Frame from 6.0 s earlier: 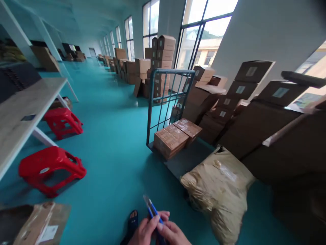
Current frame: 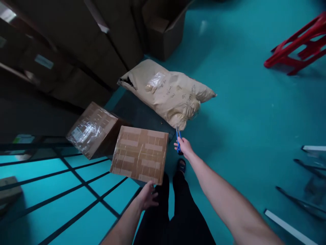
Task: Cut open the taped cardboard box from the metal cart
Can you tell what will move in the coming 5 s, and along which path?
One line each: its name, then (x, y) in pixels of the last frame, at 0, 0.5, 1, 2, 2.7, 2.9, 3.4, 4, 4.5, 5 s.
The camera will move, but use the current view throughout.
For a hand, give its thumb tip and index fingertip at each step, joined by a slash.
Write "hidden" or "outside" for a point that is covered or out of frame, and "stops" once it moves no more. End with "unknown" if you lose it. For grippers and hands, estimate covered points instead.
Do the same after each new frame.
blue utility knife: (179, 141) (174, 141) (176, 144) (171, 164) (183, 179) (172, 174) (121, 151) (116, 150) stops
taped brown cardboard box: (140, 154) (144, 154) (144, 154) (144, 154) (143, 157) (144, 158) (148, 156) (148, 156) (147, 156) (145, 157)
right hand: (177, 139)/(176, 142) (174, 143)/(174, 146) (174, 144)/(175, 147) (173, 168)/(173, 169) (183, 182)/(181, 182) (171, 176)/(170, 172) (123, 153)/(124, 151) (120, 151)/(122, 151) (123, 151)/(124, 151) (120, 150)/(122, 150)

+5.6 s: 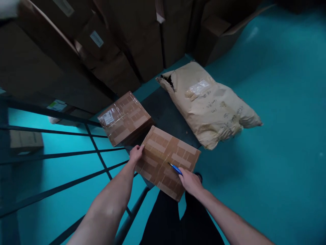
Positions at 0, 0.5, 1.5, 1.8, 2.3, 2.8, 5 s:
blue utility knife: (177, 169) (150, 152) (155, 155) (163, 159) (157, 156) (182, 172) hidden
right hand: (179, 174)/(177, 169) (154, 156)/(153, 154) (160, 159)/(160, 157) (171, 164)/(169, 163) (163, 162)/(161, 159) (192, 178)/(187, 173) unknown

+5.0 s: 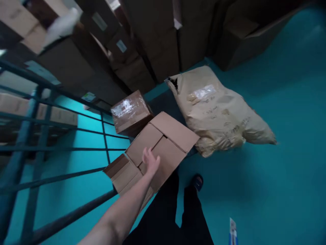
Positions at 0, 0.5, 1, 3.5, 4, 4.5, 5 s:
blue utility knife: hidden (176, 146) (180, 147) hidden hidden hidden (176, 160)
taped brown cardboard box: (153, 155) (157, 158) (158, 156) (145, 157) (147, 157) (148, 159) (148, 160)
left hand: (159, 156)/(152, 148) (148, 166)/(136, 172) (135, 159)/(134, 160) (141, 148)/(145, 146) (146, 131)/(140, 122) (147, 135)/(142, 126) (128, 132)/(124, 135)

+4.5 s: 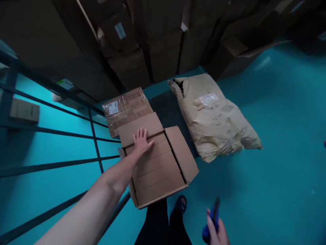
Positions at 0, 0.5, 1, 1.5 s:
blue utility knife: hidden (185, 168) (190, 174) (181, 161)
taped brown cardboard box: (155, 169) (154, 169) (159, 176) (155, 165)
left hand: (153, 140)/(146, 129) (128, 136)/(121, 139) (132, 145)/(130, 149) (133, 141)/(128, 140)

